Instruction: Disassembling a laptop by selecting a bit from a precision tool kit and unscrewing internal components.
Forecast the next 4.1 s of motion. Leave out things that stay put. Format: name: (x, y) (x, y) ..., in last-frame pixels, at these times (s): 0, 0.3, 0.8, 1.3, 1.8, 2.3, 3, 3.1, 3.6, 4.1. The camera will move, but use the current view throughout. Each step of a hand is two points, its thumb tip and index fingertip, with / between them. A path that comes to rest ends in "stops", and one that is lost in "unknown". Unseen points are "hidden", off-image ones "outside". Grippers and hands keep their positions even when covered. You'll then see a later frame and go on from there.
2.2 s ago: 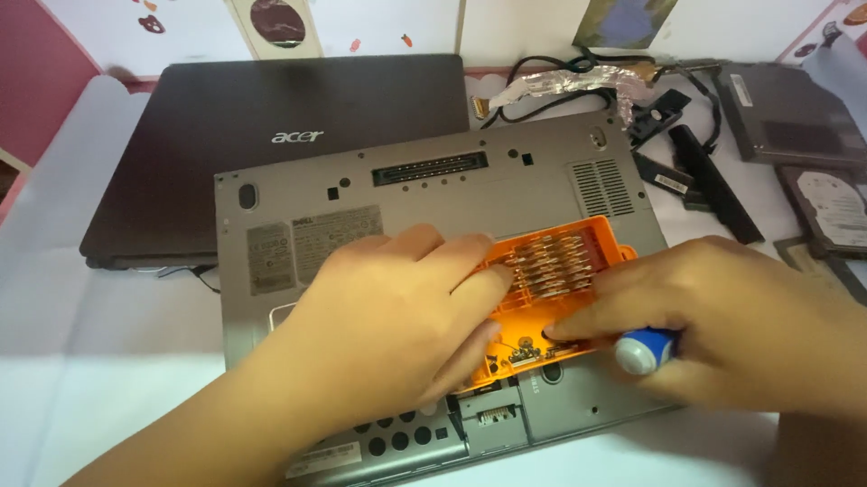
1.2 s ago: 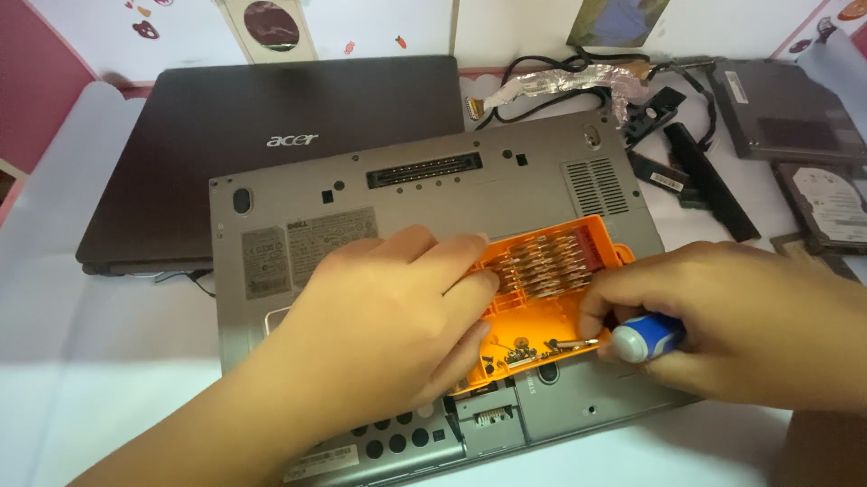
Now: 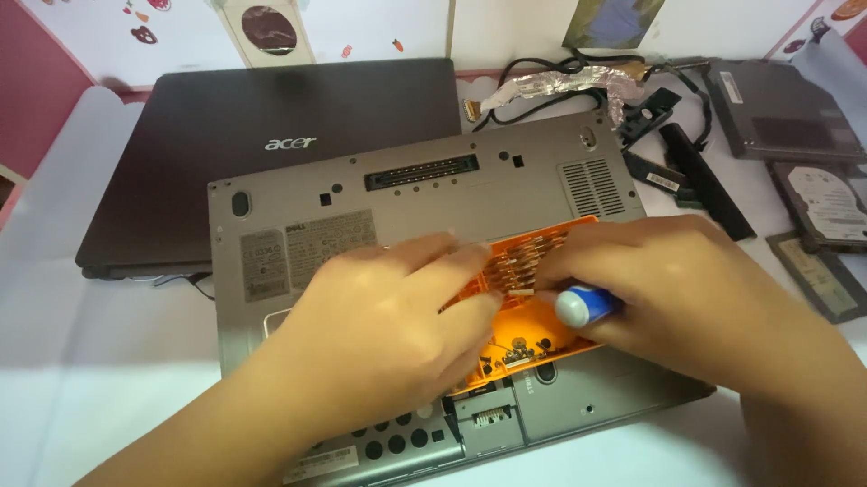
blue and grey screwdriver: (593, 303) (576, 314) (563, 327) (588, 331) (664, 330) (649, 334) (691, 290) (664, 303) (601, 324) (579, 321)
small metal screwdriver bit: (523, 292) hidden hidden hidden (571, 344) (581, 347) (550, 321) (545, 317) (517, 294) hidden
left hand: (480, 296)/(449, 318) (478, 295)/(448, 323) (465, 302)/(455, 321) (458, 310)/(458, 316) (468, 321)/(473, 288) (470, 313)/(474, 288) (469, 317)/(467, 294) (469, 314)/(469, 295) (461, 306)/(441, 327) (458, 300)/(439, 335)
right hand: (587, 303)/(548, 294) (585, 314)/(532, 292) (591, 303)/(517, 299) (596, 314)/(525, 294) (614, 352)/(574, 334) (613, 342)/(600, 351) (603, 279)/(590, 281) (594, 273)/(550, 253) (548, 318)/(525, 309) (546, 307)/(514, 301)

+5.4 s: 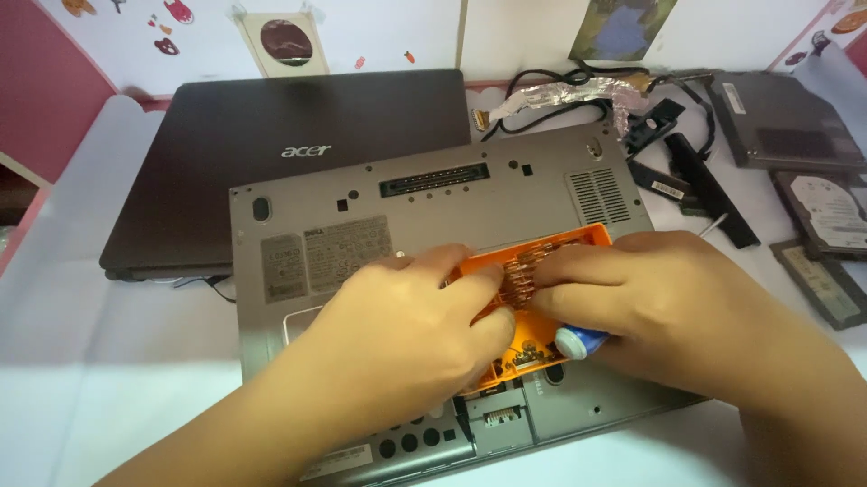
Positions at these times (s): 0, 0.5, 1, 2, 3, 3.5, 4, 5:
orange bit case with clear lid: (523, 313) (528, 308) (524, 289) (504, 244) (507, 245) (505, 245) (507, 242) (494, 257)
blue and grey screwdriver: (588, 338) (842, 168) (829, 100) outside (551, 340) (551, 332) (575, 306) (511, 214)
left hand: (475, 310)/(467, 332) (504, 405)/(505, 250) (489, 367)/(511, 222) (474, 327)/(485, 191) (472, 330)/(481, 209) (472, 325)/(485, 210) (491, 331)/(472, 190) (484, 331)/(451, 204)
right hand: (596, 314)/(532, 303) outside outside (751, 316)/(796, 319) (559, 344)/(518, 311) (574, 332)/(511, 304) (563, 326)/(533, 304) (505, 205)/(469, 220)

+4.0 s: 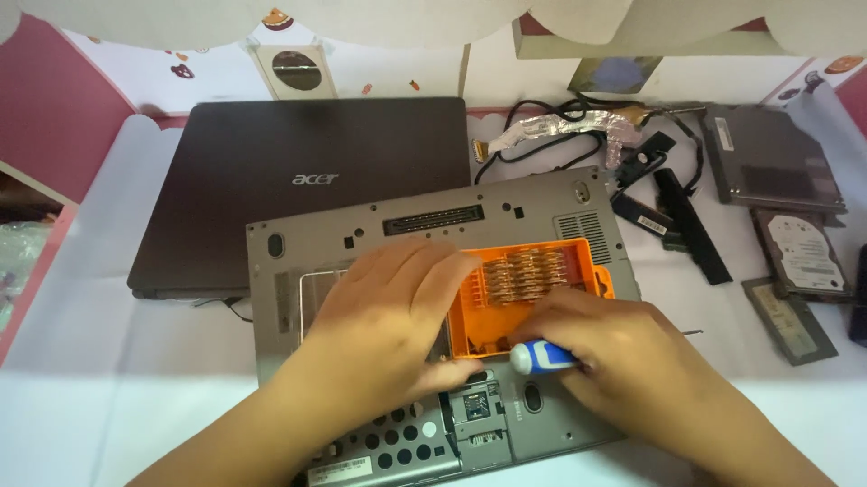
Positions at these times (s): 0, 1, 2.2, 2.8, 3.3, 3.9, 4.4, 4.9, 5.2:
blue and grey screwdriver: (555, 356) (504, 270) (530, 300) (783, 252) (588, 354) (749, 254) (692, 280) (644, 301) (632, 313)
left hand: (482, 373)/(469, 260) (476, 374)/(450, 261) (479, 380)/(454, 280) (482, 381)/(466, 245) (484, 362)/(468, 254) (485, 371)/(466, 251) (480, 364)/(467, 251) (484, 367)/(464, 228) (484, 369)/(466, 228)
right hand: (545, 371)/(519, 352) (499, 264)/(466, 272) (544, 307)/(483, 281) (784, 212)/(814, 237) (548, 353)/(530, 328) outside/(776, 224) (748, 241)/(673, 269) (662, 287)/(615, 295) (632, 316)/(587, 313)

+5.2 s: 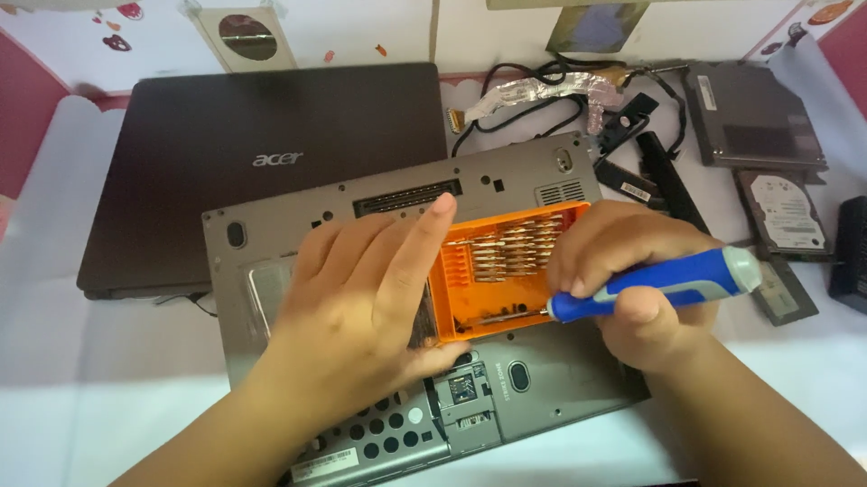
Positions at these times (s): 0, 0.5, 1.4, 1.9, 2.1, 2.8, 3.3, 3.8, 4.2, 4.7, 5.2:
orange bit case with clear lid: (488, 276) (488, 276) (481, 296) (412, 243) (316, 164) (265, 128) (262, 139) stops
blue and grey screwdriver: (626, 292) (631, 289) (668, 236) (714, 245) (699, 239) (661, 219) (672, 218) (693, 272) (682, 284) (690, 295) (694, 318)
tiny black screw: hidden hidden (478, 307) (503, 315) (499, 307) (501, 289) (516, 294) (514, 340) (503, 354) (505, 356) (497, 355)
left hand: (469, 354)/(441, 206) (470, 353)/(441, 205) (457, 372)/(442, 234) (399, 333)/(361, 181) (315, 252)/(254, 107) (251, 179)/(219, 69) (187, 115)/(158, 49) (515, 385)/(521, 320) (507, 362)/(510, 368) (505, 359)/(508, 368) (488, 360)/(485, 373)
right hand: (628, 297)/(576, 293) (647, 287)/(587, 288) (805, 167)/(660, 220) outside/(710, 222) (848, 143)/(704, 215) (760, 122)/(663, 195) (775, 123)/(672, 195) (821, 193)/(695, 250) (828, 209)/(689, 265) (844, 232)/(690, 276) (775, 303)/(664, 300)

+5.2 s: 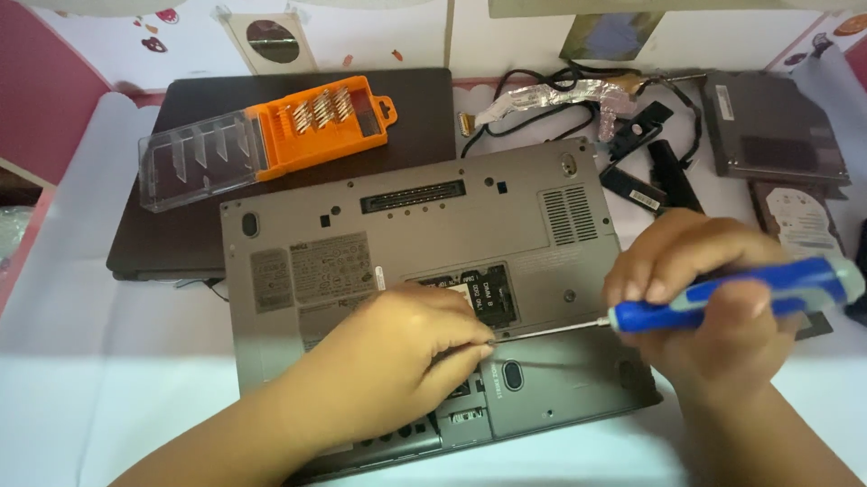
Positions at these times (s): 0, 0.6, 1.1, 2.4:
blue and grey screwdriver: (677, 311) (671, 328) (686, 330) (625, 356)
left hand: (485, 349)/(482, 362) (483, 342)/(485, 354) (487, 370)/(504, 310) (478, 382)/(496, 290)
right hand: (747, 295)/(653, 295) (657, 363)/(642, 305) (664, 359)/(655, 301) (568, 394)/(572, 331)

